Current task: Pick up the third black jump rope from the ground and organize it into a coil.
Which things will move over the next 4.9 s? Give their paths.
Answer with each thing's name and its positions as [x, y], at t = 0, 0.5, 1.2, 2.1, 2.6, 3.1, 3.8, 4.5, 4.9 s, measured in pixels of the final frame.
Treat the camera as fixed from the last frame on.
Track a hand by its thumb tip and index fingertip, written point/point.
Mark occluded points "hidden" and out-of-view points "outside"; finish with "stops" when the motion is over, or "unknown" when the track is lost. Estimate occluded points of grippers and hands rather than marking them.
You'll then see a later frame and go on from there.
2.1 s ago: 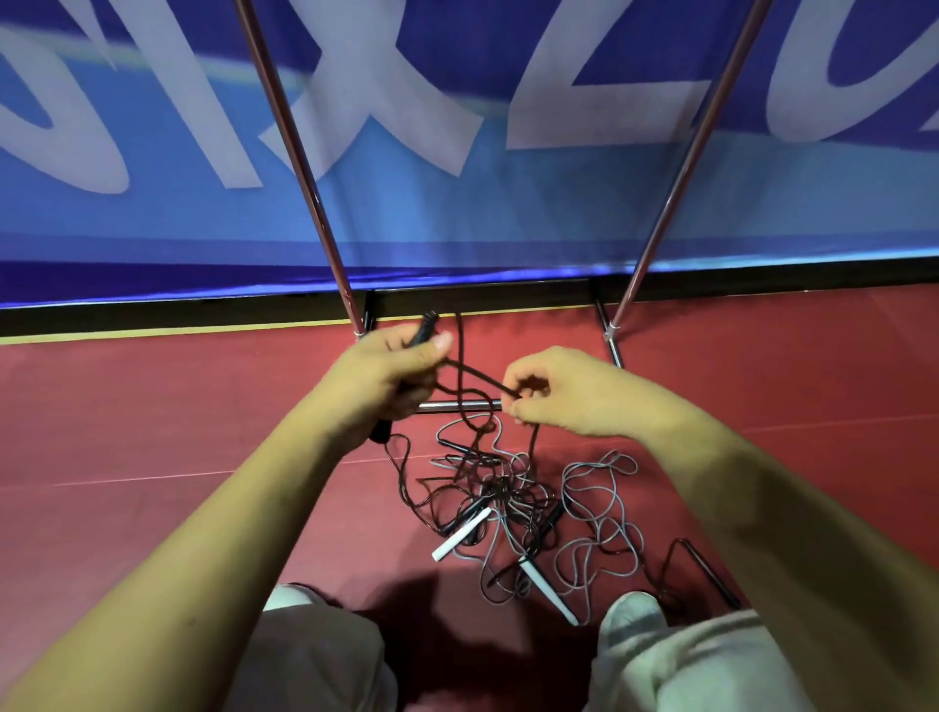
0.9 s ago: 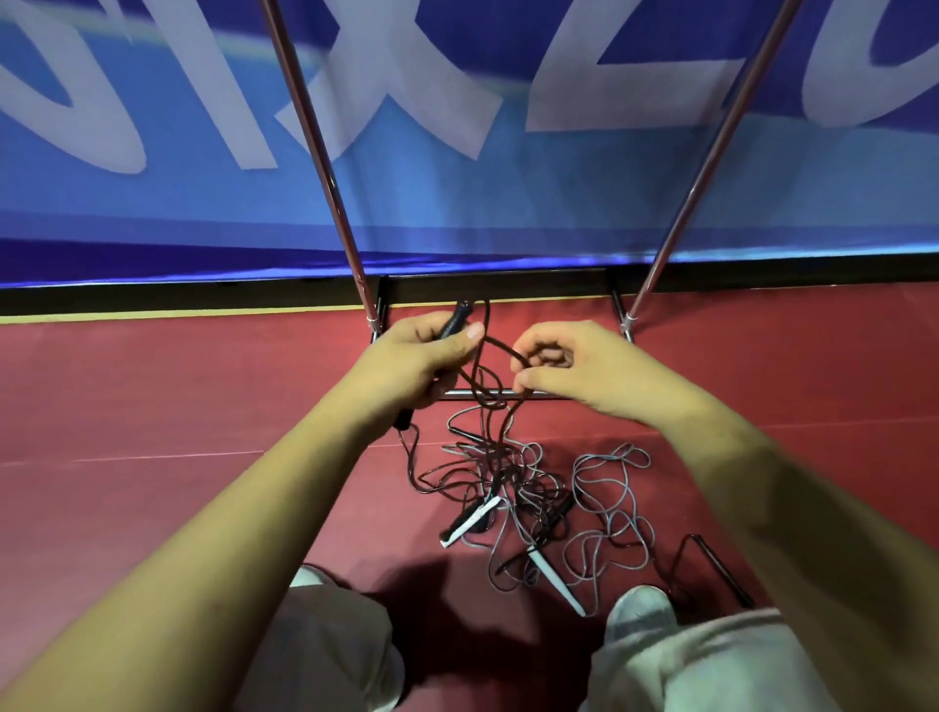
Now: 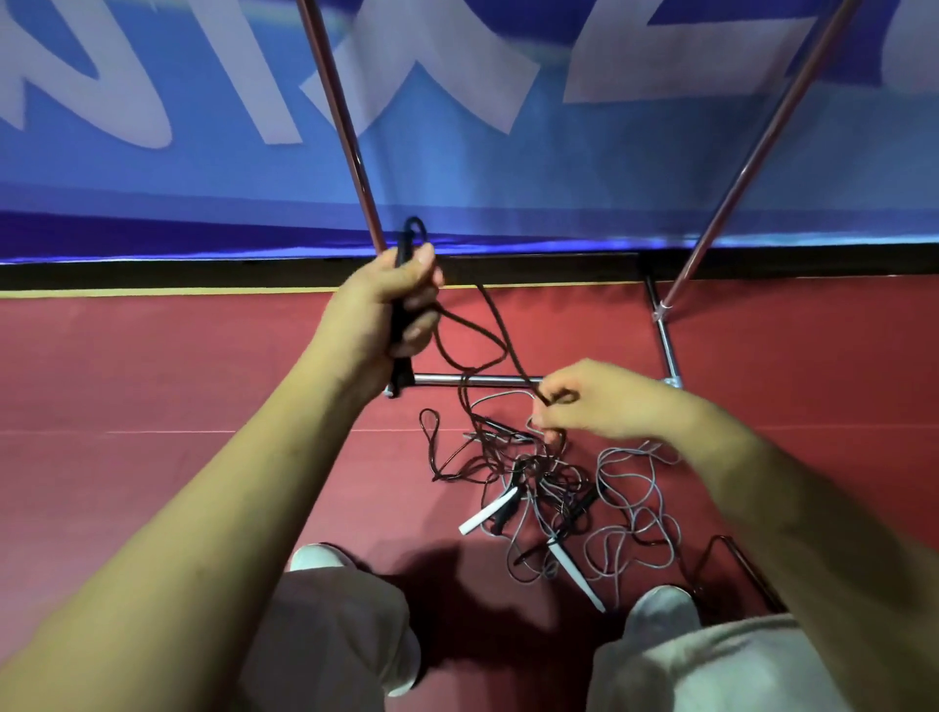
black jump rope: [402, 316] [492, 340] [445, 346] [500, 389] [529, 360] [532, 366] [449, 255] [380, 270] [406, 285]
left hand: [433, 257]/[432, 280] [513, 343]/[520, 351] [413, 281]/[424, 281] [538, 323]/[551, 392] [549, 382]/[549, 392] [542, 402]/[538, 402] [478, 286]/[473, 295] [402, 262]/[415, 266] [412, 257]/[446, 256]
right hand: [535, 419]/[541, 431] [524, 357]/[514, 362] [554, 367]/[554, 366] [552, 331]/[560, 350] [574, 300]/[573, 300] [584, 313]/[569, 318] [564, 315]/[563, 325] [525, 344]/[515, 370] [492, 383]/[477, 406]

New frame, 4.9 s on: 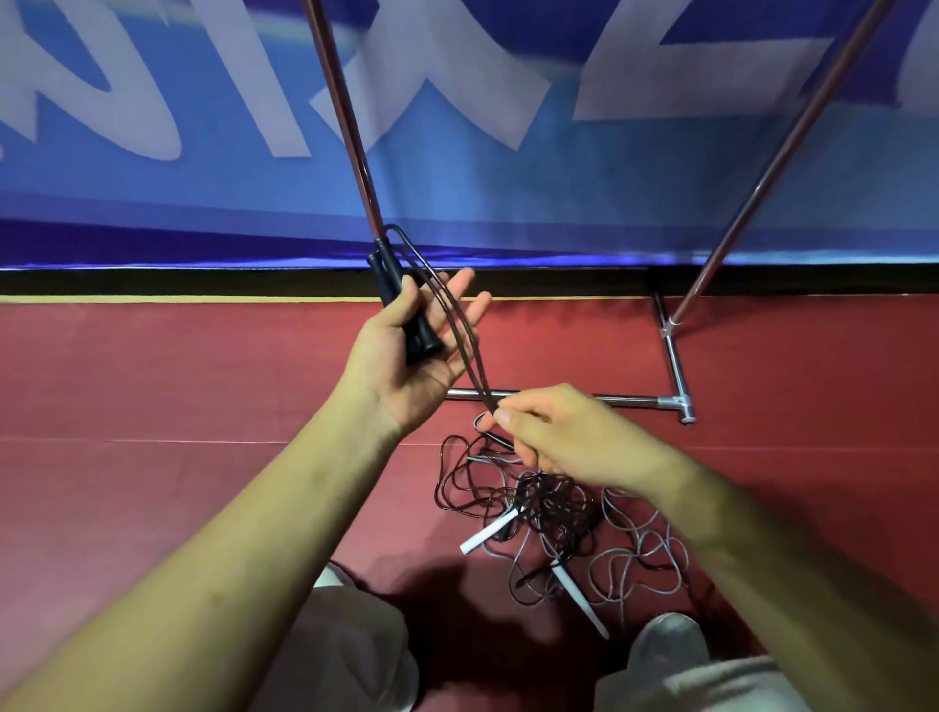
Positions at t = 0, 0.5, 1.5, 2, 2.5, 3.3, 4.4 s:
black jump rope: [411, 308] [414, 345] [481, 349] [536, 402] [525, 335] [439, 328] [491, 324]
left hand: [417, 279]/[452, 277] [406, 295]/[436, 304] [507, 366]/[487, 382] [541, 409]/[517, 460] [543, 355]/[530, 392] [431, 318]/[434, 351] [488, 297]/[492, 354]
right hand: [497, 411]/[482, 435] [472, 440]/[490, 455] [551, 342]/[555, 349] [595, 344]/[623, 329] [563, 352]/[582, 382] [563, 381]/[563, 380] [547, 357]/[553, 389]

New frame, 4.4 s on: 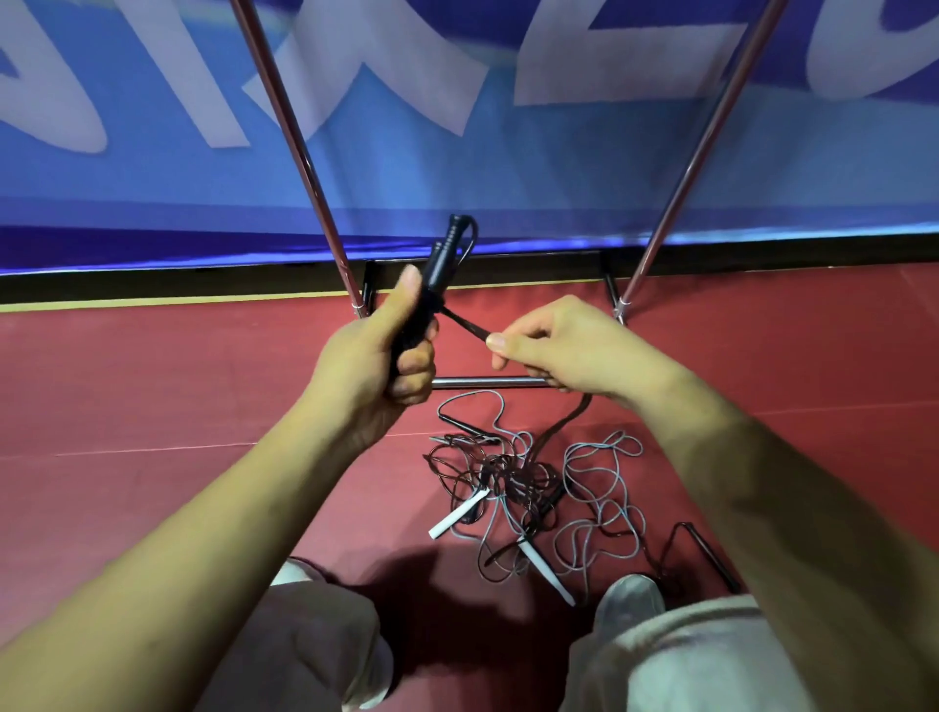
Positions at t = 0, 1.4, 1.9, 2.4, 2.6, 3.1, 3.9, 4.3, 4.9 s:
black jump rope: [427, 302] [486, 419] [428, 307] [408, 340] [452, 392] [484, 425] [404, 308] [434, 353] [473, 422]
left hand: [419, 274]/[429, 331] [499, 455]/[488, 438] [426, 310]/[441, 297] [420, 355]/[401, 328] [457, 415]/[451, 392] [508, 449]/[506, 422] [418, 306]/[423, 302] [454, 369]/[432, 341] [497, 448]/[470, 430]
right hand: [485, 332]/[493, 363] [518, 339]/[530, 340] [510, 348]/[516, 373] [473, 381]/[477, 385] [475, 370]/[482, 382] [515, 371]/[529, 373] [487, 349]/[489, 357] [486, 383]/[498, 397] [493, 389]/[502, 377]

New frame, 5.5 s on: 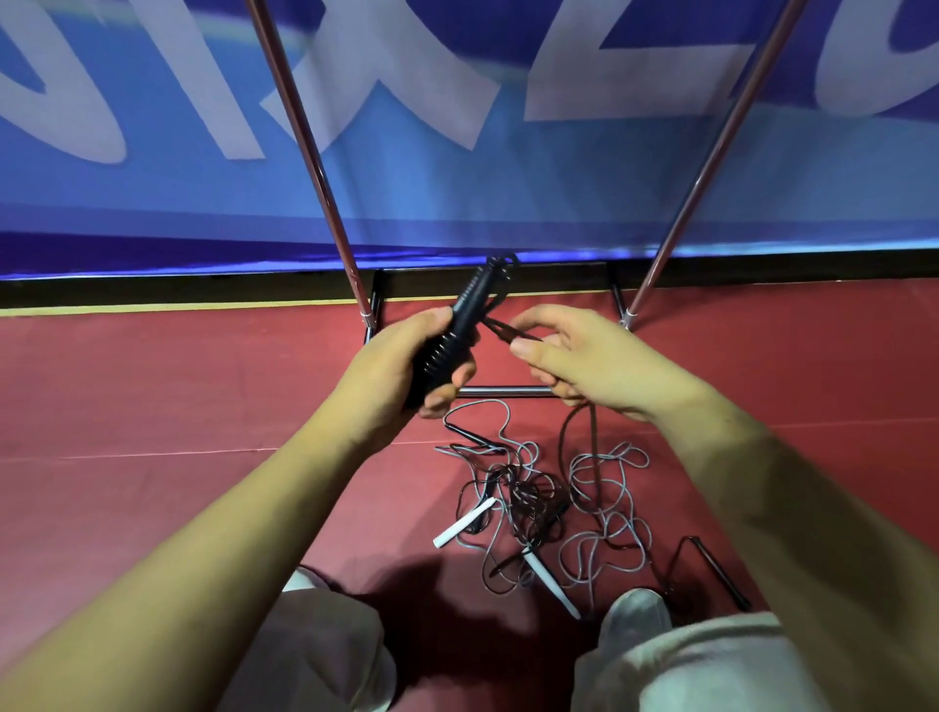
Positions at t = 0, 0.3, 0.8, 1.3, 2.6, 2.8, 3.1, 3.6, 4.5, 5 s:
black jump rope: [450, 341] [425, 332] [444, 359] [476, 435] [446, 367] [474, 431] [480, 395] [410, 337] [487, 386] [422, 341]
left hand: [454, 312]/[475, 340] [421, 303]/[443, 331] [468, 366]/[461, 342] [518, 462]/[483, 448] [460, 386]/[444, 356] [482, 458]/[498, 425] [522, 409]/[505, 415] [420, 294]/[436, 302] [519, 404]/[495, 412] [432, 296]/[454, 291]
right hand: [511, 345]/[502, 339] [502, 349]/[493, 369] [499, 388]/[502, 403] [489, 423]/[506, 412] [497, 396]/[496, 402] [497, 410]/[501, 414] [517, 350]/[534, 360] [516, 369]/[515, 369] [517, 348]/[522, 362] [521, 354]/[520, 384]

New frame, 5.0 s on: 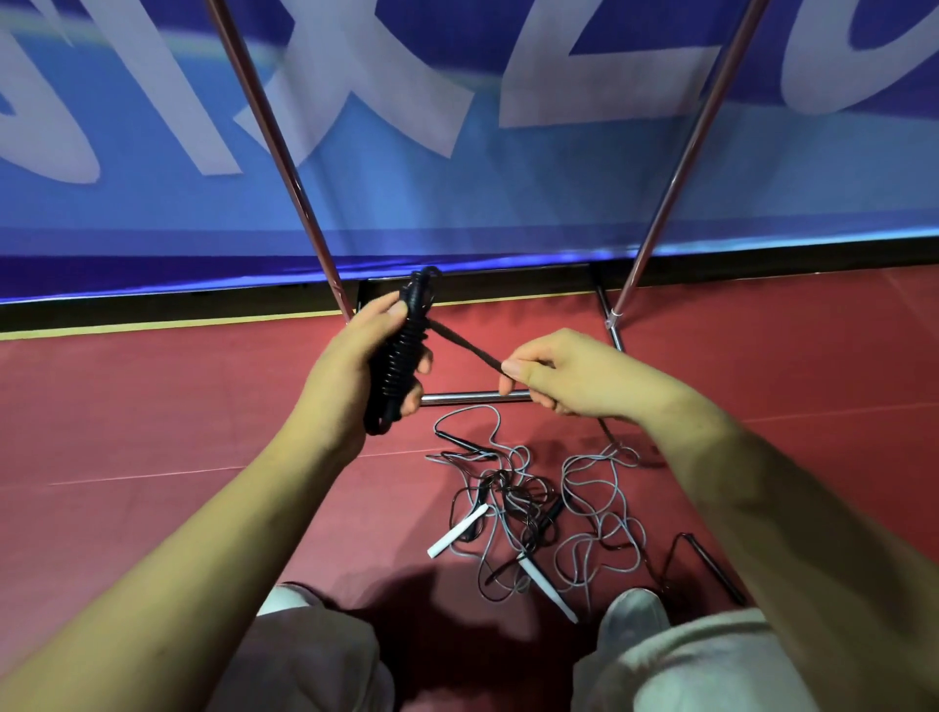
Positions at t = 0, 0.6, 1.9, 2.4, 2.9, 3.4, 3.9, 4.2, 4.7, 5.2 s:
black jump rope: [399, 352] [446, 397] [414, 355] [463, 434] [435, 394] [397, 348] [456, 431] [450, 391] [416, 380] [447, 412]
left hand: [407, 307]/[429, 301] [471, 410]/[453, 376] [442, 342]/[443, 332] [502, 458]/[496, 437] [455, 338]/[470, 332] [434, 339]/[413, 331] [489, 456]/[483, 408] [507, 399]/[479, 403] [421, 310]/[444, 326] [469, 438]/[475, 400]
right hand: [500, 361]/[501, 391] [473, 395]/[476, 408] [487, 379]/[481, 385] [474, 404]/[482, 401] [480, 346]/[471, 355] [484, 376]/[472, 379] [466, 402]/[471, 412] [479, 359]/[498, 366] [485, 361]/[471, 376] [484, 432]/[506, 442]

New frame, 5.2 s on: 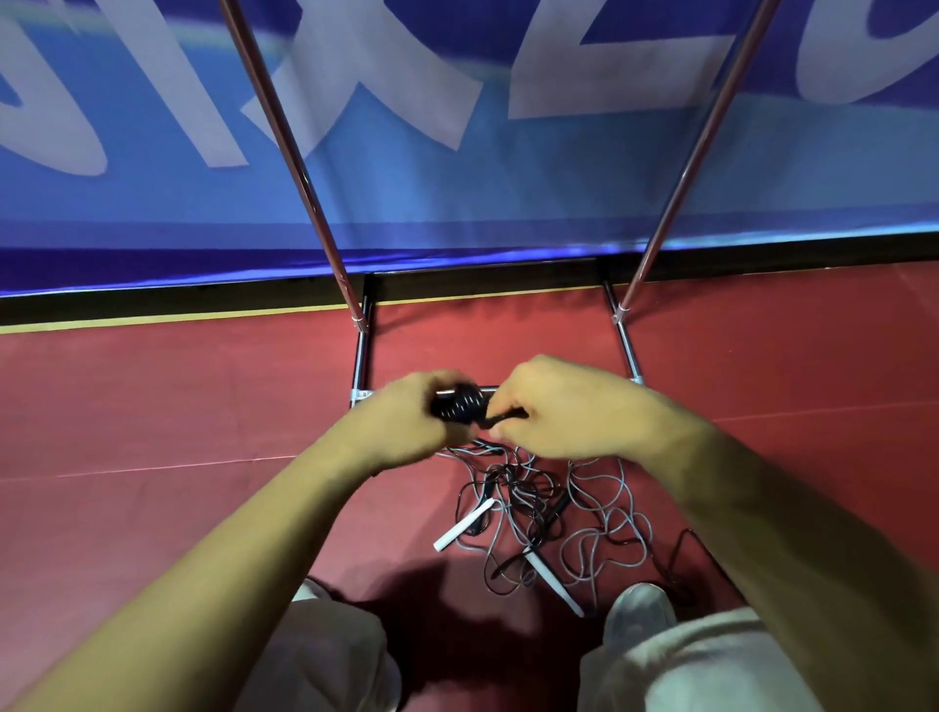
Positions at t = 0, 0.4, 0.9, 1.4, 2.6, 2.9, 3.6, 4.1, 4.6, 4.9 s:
black jump rope: [458, 405] [461, 439] [435, 412] [450, 392] [420, 415] [429, 425] [455, 404] [439, 385] [448, 393] [456, 394]
left hand: [480, 431]/[485, 393] [500, 469]/[473, 451] [469, 358]/[494, 390] [470, 328]/[489, 314] [467, 341]/[512, 366] [460, 350]/[501, 391] unknown
right hand: [496, 425]/[517, 435] [471, 431]/[491, 391] [482, 342]/[511, 346] [496, 324]/[509, 350] [503, 350]/[463, 324] [502, 343]/[474, 341] [504, 327]/[493, 332] [500, 321]/[480, 299] [504, 310]/[516, 287] [499, 323]/[484, 304]

